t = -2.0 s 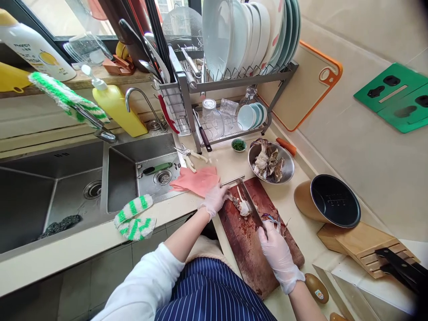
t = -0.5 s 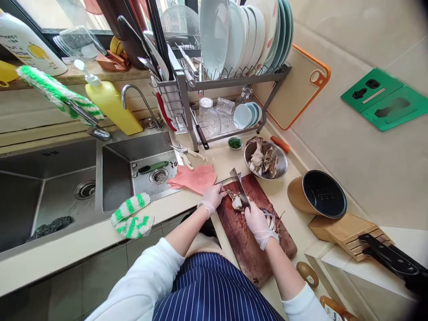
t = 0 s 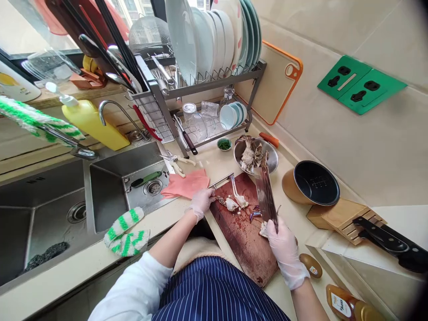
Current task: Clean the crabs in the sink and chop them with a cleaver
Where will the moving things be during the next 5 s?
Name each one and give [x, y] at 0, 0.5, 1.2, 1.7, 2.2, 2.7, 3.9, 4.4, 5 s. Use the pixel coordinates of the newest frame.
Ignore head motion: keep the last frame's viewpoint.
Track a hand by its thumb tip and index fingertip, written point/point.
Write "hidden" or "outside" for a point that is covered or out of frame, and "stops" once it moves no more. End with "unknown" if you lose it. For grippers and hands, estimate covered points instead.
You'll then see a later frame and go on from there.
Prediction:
steel cleaver with dark handle: [267, 194] [263, 217] [294, 237] [290, 241] [274, 228] [281, 232] hidden [270, 218] [307, 256]
crab piece with brown claw: [228, 203] [233, 201] [240, 199] stops
crab piece with blue claw: [262, 226] [262, 226] [276, 226] [273, 230] [266, 230] [269, 231] [266, 229] [265, 230] [261, 232]
left hand: [216, 197]/[216, 196] [218, 194]/[217, 196] [257, 211]/[267, 211] [253, 214]/[255, 216] [251, 217]/[253, 218] [255, 222]/[258, 220] [247, 218]/[249, 219] stops
right hand: [270, 220]/[267, 217] [266, 236]/[262, 235] [291, 255]/[285, 256] [290, 264]/[284, 264] [284, 254]/[277, 255] [288, 260]/[283, 260] unknown

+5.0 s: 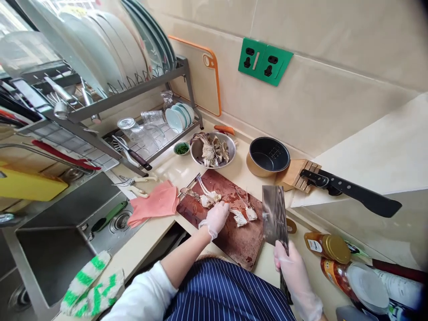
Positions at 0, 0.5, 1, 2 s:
steel cleaver with dark handle: [276, 220] [277, 240] [260, 239] hidden
left hand: [225, 209]/[227, 211] [221, 205]/[225, 198] [203, 215]/[208, 208] [205, 141]/[207, 143]
right hand: [276, 240]/[276, 245] [272, 256]/[275, 267] [256, 253]/[255, 262] unknown

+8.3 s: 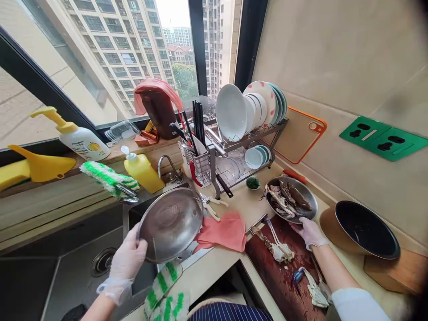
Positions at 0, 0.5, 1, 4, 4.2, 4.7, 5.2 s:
stainless steel bowl: hidden [222, 231] [147, 260] hidden hidden hidden hidden
perforated steel colander: [171, 225] [176, 241] hidden [299, 197] stops
pile of raw crabs and shells: hidden [224, 227] [149, 257] [295, 201] stops
left hand: [142, 240]/[142, 231] [153, 256]/[151, 250] unknown

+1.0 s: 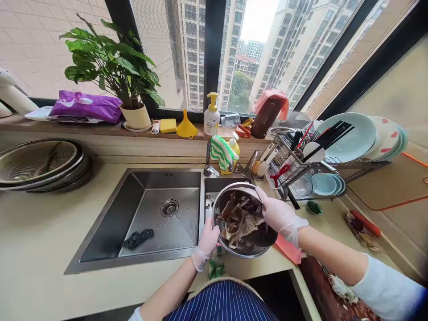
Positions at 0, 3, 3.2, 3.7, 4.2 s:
pile of raw crabs and shells: [241, 221] [373, 247] stops
right hand: [267, 206]/[258, 188] outside outside outside outside

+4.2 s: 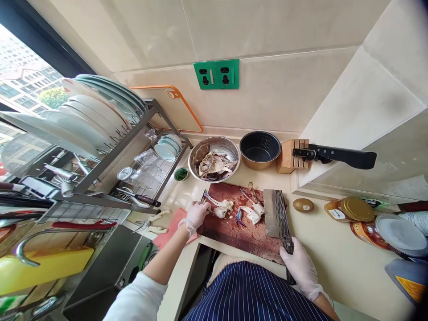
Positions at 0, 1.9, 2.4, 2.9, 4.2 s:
steel cleaver with dark handle: [278, 219] [272, 225] [270, 223] stops
crab piece with blue claw: [251, 214] [217, 229] [212, 225] stops
large raw crab body with legs: hidden [211, 164] [211, 164] [218, 164] [216, 142]
left hand: [207, 211]/[209, 212] [206, 227]/[207, 223] unknown
right hand: [282, 245]/[287, 238] [288, 255]/[289, 246] [282, 251]/[284, 244] stops

